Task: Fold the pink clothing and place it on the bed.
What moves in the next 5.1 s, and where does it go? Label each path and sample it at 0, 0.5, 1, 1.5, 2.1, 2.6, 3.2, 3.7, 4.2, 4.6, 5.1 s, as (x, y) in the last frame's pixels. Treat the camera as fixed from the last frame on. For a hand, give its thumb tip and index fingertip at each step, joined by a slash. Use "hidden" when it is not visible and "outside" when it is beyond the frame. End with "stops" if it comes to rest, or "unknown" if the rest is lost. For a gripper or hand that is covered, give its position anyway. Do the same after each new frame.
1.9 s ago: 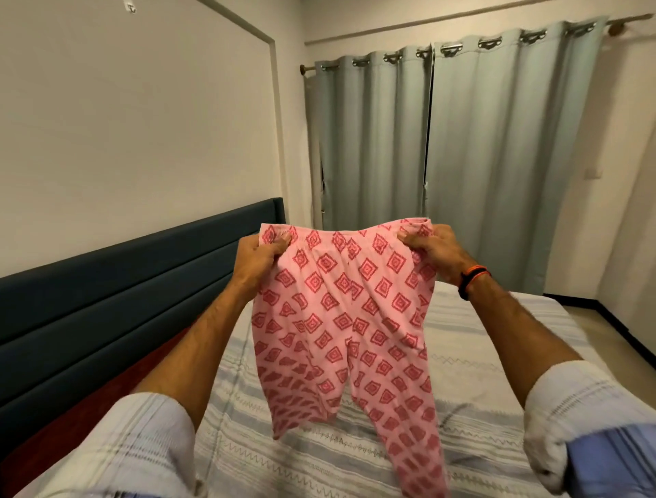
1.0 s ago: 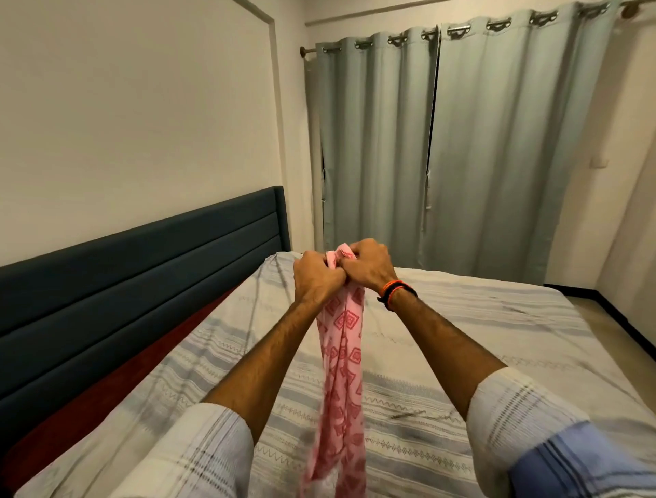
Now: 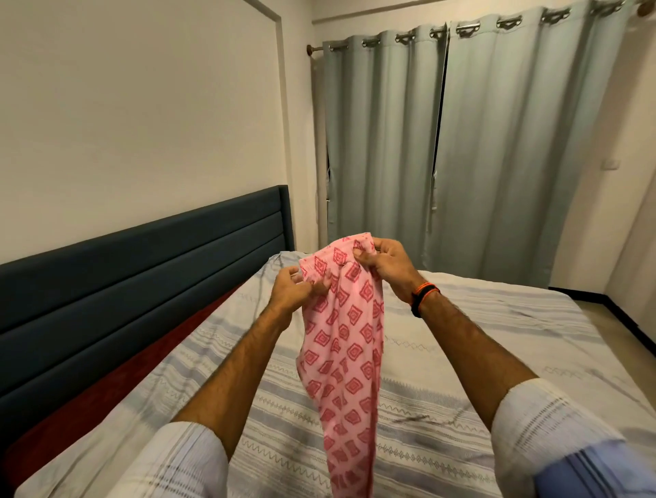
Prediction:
pink patterned pants: (343, 349) (346, 369) (347, 366) (351, 394) (362, 307) (355, 427) outside outside outside outside outside
left hand: (330, 283)/(308, 273) (342, 280)/(332, 285) (341, 293)/(333, 302) (341, 297)/(331, 310) (338, 260)/(333, 267) (336, 450)/(329, 459) outside outside outside outside outside
right hand: (355, 254)/(349, 253) (383, 270)/(384, 278) (390, 286)/(390, 304) (388, 288)/(392, 308) (391, 249)/(395, 271) (393, 434)/(409, 468) outside outside outside outside outside

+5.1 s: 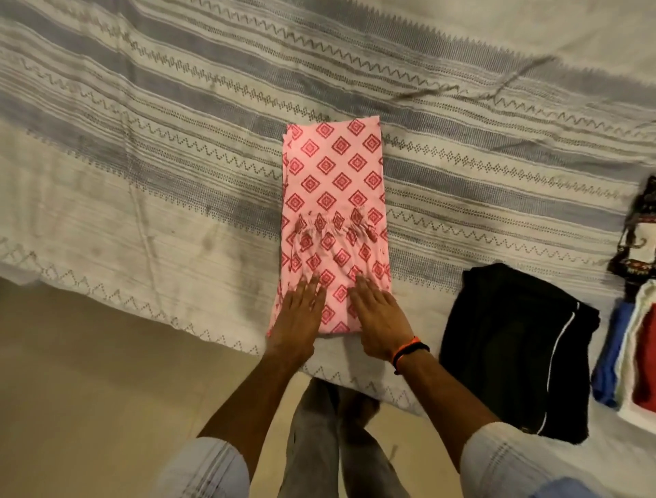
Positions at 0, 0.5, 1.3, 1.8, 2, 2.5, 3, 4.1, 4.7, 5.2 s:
pink patterned pants: (333, 228) (338, 234) (362, 327) (348, 266) (342, 252) (334, 244) (334, 244) (346, 247) (499, 237) outside
left hand: (313, 338)/(320, 281) (301, 330)/(319, 295) (315, 388)/(316, 364) (286, 243)/(285, 230) (273, 215)/(271, 197) (348, 275)/(303, 226) (351, 280)/(308, 228) (337, 250)/(324, 234) (489, 234)/(474, 216) outside
right hand: (363, 328)/(353, 283) (384, 319)/(369, 293) (444, 381)/(422, 361) (402, 231)/(393, 222) (391, 202)/(387, 190) (336, 260)/(361, 217) (337, 265)/(361, 224) (374, 243)/(384, 233) (551, 244)/(561, 235) outside

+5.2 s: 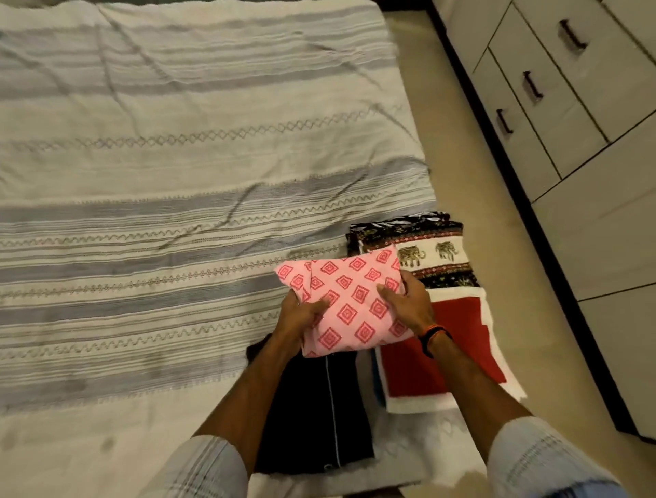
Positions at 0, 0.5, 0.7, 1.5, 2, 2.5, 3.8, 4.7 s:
pink patterned pants: (350, 301) (426, 260) (427, 245) (417, 254) stops
stack of red, white and blue folded clothes: (446, 351) (446, 351) (446, 351) (446, 351) (446, 351) (446, 351) (446, 351) (432, 349)
left hand: (331, 305)/(324, 293) (406, 267)/(398, 255) (404, 251)/(395, 243) (419, 274)/(395, 245) (422, 283)/(397, 253) (432, 327)/(402, 310) (490, 449)/(450, 434) (411, 347)/(384, 350)
right hand: (379, 287)/(386, 277) (456, 250)/(460, 240) (458, 238)/(464, 232) (415, 268)/(424, 240) (433, 275)/(437, 255) (461, 327)/(465, 307) (576, 441)/(576, 413) (467, 329)/(479, 329)

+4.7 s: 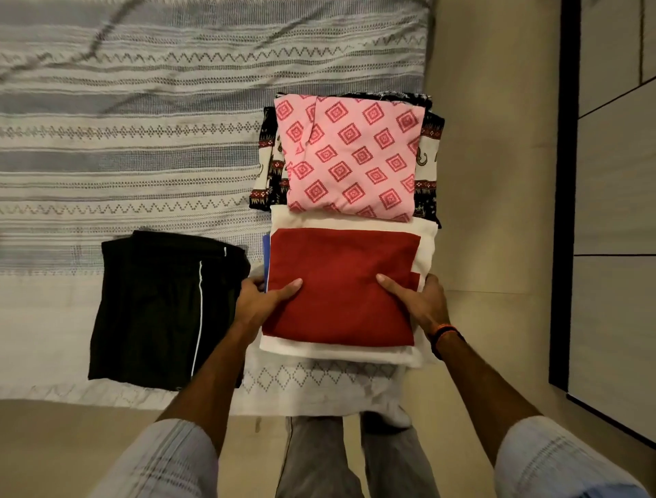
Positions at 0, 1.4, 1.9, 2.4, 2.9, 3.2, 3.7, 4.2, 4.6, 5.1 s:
stack of red, white and blue folded clothes: (344, 285) (335, 292) (347, 311) (489, 327) (612, 244) (597, 117) outside outside outside outside
left hand: (301, 281)/(279, 276) (301, 284)/(289, 284) (311, 315)/(294, 305) (480, 378)/(412, 335) outside/(573, 261) outside/(548, 111) outside outside outside outside
right hand: (379, 275)/(408, 273) (359, 295)/(372, 281) (385, 329)/(394, 298) outside/(593, 326) outside outside outside outside outside outside

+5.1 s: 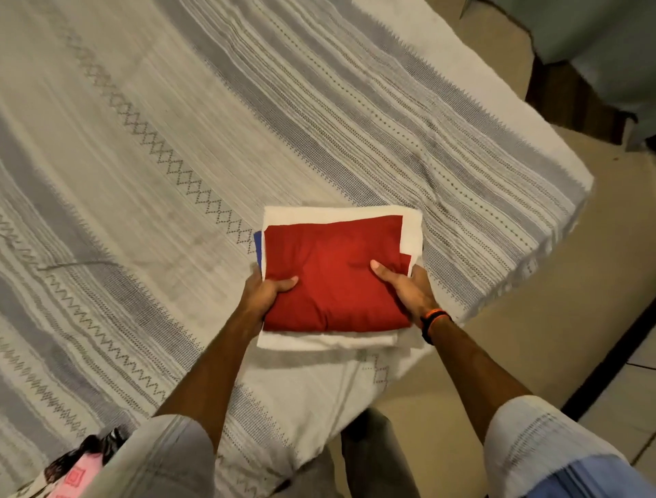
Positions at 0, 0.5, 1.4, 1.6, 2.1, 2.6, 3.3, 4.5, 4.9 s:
pink patterned pants: (78, 477) (78, 477) (78, 477) (78, 477) (78, 477) (78, 477) outside (217, 439) (309, 366)
stack of red, white and blue folded clothes: (336, 275) (338, 243) (348, 225) stops
folded elephant-print clothes: (77, 459) (77, 459) (77, 459) (77, 459) (77, 459) (77, 459) outside outside (362, 437)
left hand: (300, 281)/(281, 265) (306, 235)/(283, 239) (281, 337)/(253, 321) (233, 433)/(207, 407) outside outside outside outside (280, 420)/(279, 398)
right hand: (370, 263)/(382, 255) (372, 220)/(388, 217) (371, 312)/(380, 295) (339, 386)/(348, 367) outside outside outside (155, 494)/(200, 444) (286, 372)/(303, 346)

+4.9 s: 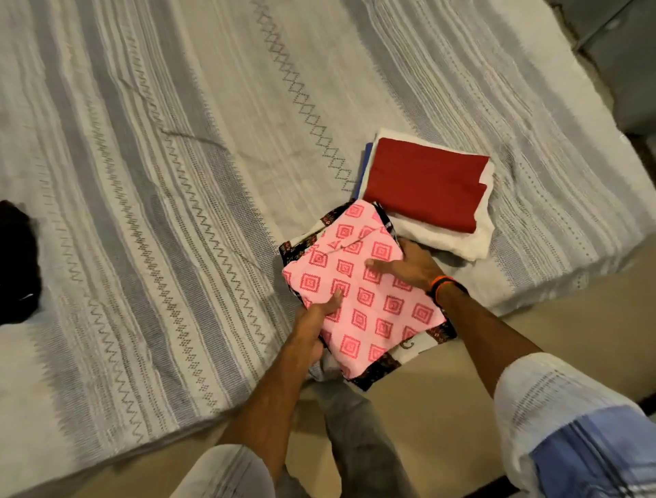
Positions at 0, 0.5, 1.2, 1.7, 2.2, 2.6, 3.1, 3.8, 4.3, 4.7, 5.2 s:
pink patterned pants: (359, 290) (368, 280) (384, 266) stops
folded elephant-print clothes: (400, 352) (404, 340) (313, 262) stops
folded black shorts with white stripe: (17, 263) (17, 263) (17, 263) (17, 263) (17, 263) (17, 263) (21, 275) (8, 284) (14, 307) (125, 308) (250, 294)
left hand: (350, 296)/(342, 290) (347, 300)/(318, 260) (293, 318)/(261, 290) outside outside outside outside outside outside outside (153, 305)/(141, 266)
right hand: (364, 261)/(378, 253) (393, 287)/(390, 254) (336, 302)/(344, 279) (42, 435)/(60, 394) outside outside outside/(24, 243) outside outside (44, 328)/(127, 285) (248, 302)/(303, 269)

